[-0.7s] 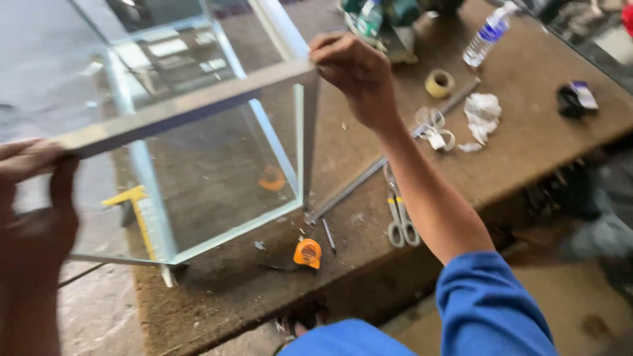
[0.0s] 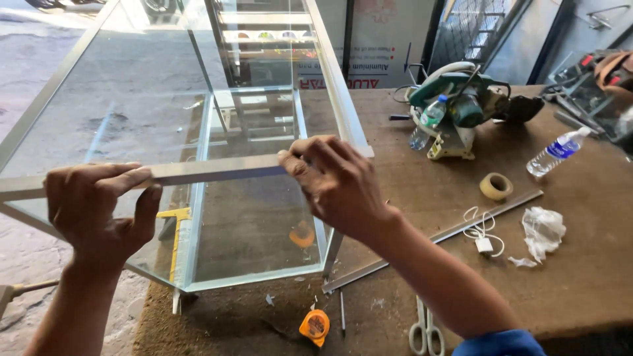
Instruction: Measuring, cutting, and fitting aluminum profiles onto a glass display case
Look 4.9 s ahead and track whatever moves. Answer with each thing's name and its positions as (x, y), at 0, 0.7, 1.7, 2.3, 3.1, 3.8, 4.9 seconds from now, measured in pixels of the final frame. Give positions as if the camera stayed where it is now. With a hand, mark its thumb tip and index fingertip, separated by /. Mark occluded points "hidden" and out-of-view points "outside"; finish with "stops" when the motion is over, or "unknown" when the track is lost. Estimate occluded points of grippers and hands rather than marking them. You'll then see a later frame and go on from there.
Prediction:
aluminum angle profile: (188, 172) (197, 161) (200, 161) (210, 158) (214, 158) (203, 163) (213, 157)
left hand: (156, 180)/(146, 178) (287, 156)/(281, 170) (305, 160)/(290, 166) stops
right hand: (298, 166)/(283, 153) (310, 171)/(305, 158) (375, 169)/(378, 156) (388, 159)/(380, 166) (384, 168)/(393, 155) (381, 165)/(382, 170) (382, 229)/(388, 226)

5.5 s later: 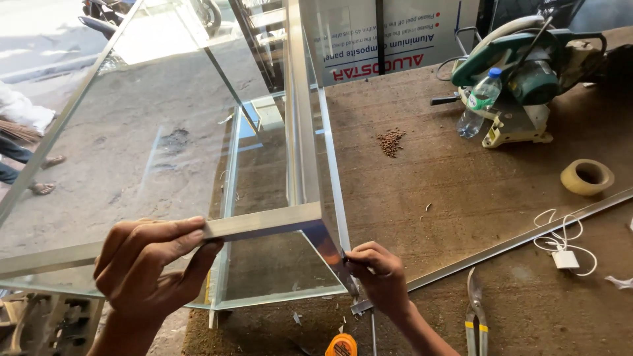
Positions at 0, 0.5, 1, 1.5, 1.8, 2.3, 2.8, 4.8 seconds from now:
aluminum angle profile: (94, 255) (99, 248) (74, 267) (56, 273) (53, 277) (210, 222) (203, 218) (198, 229)
long narrow aluminum profile: (504, 247) (504, 247) (504, 247) (504, 247) (504, 247) (504, 247) (504, 247) (490, 249)
thin strip of protective film: (345, 257) (369, 278) (416, 301) (406, 312) (405, 351) outside outside hidden
left hand: (219, 237)/(200, 243) (218, 235)/(201, 241) (213, 241)/(195, 248) (201, 241)/(178, 253) (202, 241)/(179, 254) (207, 234)/(183, 232) (201, 230)/(184, 229) (191, 243)/(190, 238)
right hand: (346, 263)/(347, 259) (387, 288)/(399, 302) (494, 349)/(507, 355) (343, 293)/(346, 266) (368, 289)/(371, 304) outside outside (434, 278)/(433, 276)

